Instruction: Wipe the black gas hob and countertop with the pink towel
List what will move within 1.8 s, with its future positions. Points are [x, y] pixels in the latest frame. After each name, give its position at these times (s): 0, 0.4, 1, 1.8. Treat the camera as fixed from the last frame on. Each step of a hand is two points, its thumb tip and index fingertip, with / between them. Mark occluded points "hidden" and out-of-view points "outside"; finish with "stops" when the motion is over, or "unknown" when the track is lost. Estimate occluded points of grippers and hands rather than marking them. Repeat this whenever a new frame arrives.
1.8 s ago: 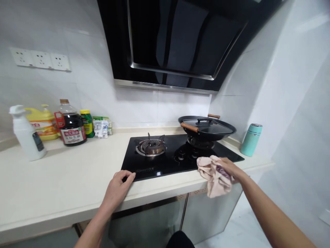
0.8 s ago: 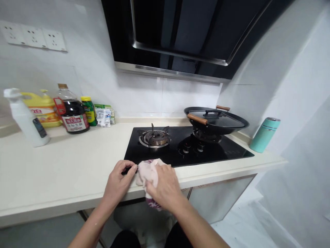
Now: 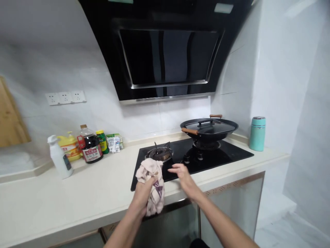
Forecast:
pink towel: [152, 183] [167, 180] [183, 186] [118, 214]
left hand: [158, 175]/[156, 169] [177, 190]/[172, 175] [196, 189]/[191, 181] [131, 214]/[130, 197]
right hand: [179, 167]/[170, 170] [197, 163]/[196, 170] [201, 165]/[199, 170] [199, 167]/[198, 173]

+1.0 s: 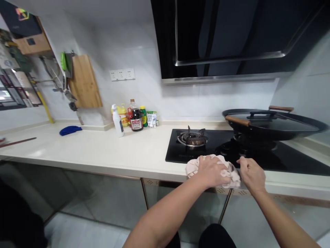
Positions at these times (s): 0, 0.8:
pink towel: [214, 172] [155, 172]
left hand: [231, 180]/[225, 171] [164, 176]/[164, 164]

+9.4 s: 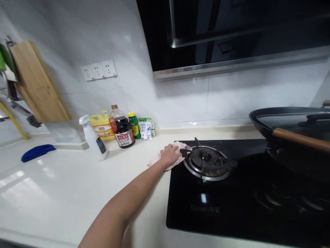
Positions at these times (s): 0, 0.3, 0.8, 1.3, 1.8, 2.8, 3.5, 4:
pink towel: [171, 156] [166, 171] [175, 189] [234, 224] [179, 241] outside outside outside
left hand: [181, 152]/[179, 149] [179, 165]/[178, 162] [191, 188]/[188, 179] outside/[275, 232] outside/[196, 227] outside outside outside/[188, 226]

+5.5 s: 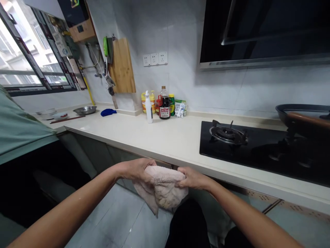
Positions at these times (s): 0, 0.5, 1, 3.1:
pink towel: [162, 187] [159, 190] [157, 158] [170, 146]
left hand: [153, 183]/[155, 174] [139, 158]/[134, 161] [131, 122]/[128, 124] [147, 139]/[146, 141]
right hand: [175, 188]/[178, 181] [185, 190]/[182, 183] [185, 125]/[189, 128] [218, 162]/[216, 157]

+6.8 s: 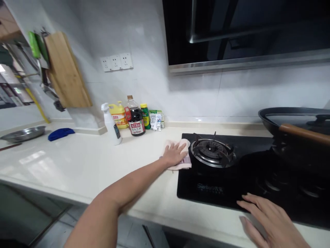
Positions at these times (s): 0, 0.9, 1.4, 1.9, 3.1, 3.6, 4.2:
pink towel: [177, 154] [166, 170] [94, 180] [156, 218] [173, 214] [262, 238] [193, 214]
left hand: [188, 152]/[186, 144] [175, 170]/[174, 159] [109, 173]/[112, 165] [169, 230]/[165, 202] [178, 234]/[178, 205] outside/[266, 233] [173, 183]/[169, 177]

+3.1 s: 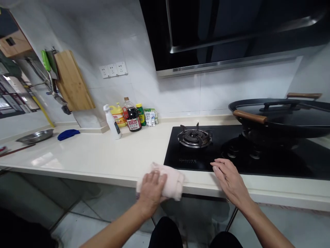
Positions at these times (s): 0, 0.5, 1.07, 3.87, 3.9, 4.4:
pink towel: [161, 182] [214, 183] [174, 178] [282, 154] [283, 155] [231, 169]
left hand: [165, 195]/[165, 175] [215, 202]/[218, 181] [159, 159]/[158, 157] [160, 164]/[158, 163] [160, 164]/[158, 163] [163, 164]/[161, 164]
right hand: [216, 169]/[211, 165] [206, 199]/[208, 177] [169, 190]/[162, 172] [264, 146]/[270, 144] [265, 147]/[271, 146] [220, 165]/[223, 163]

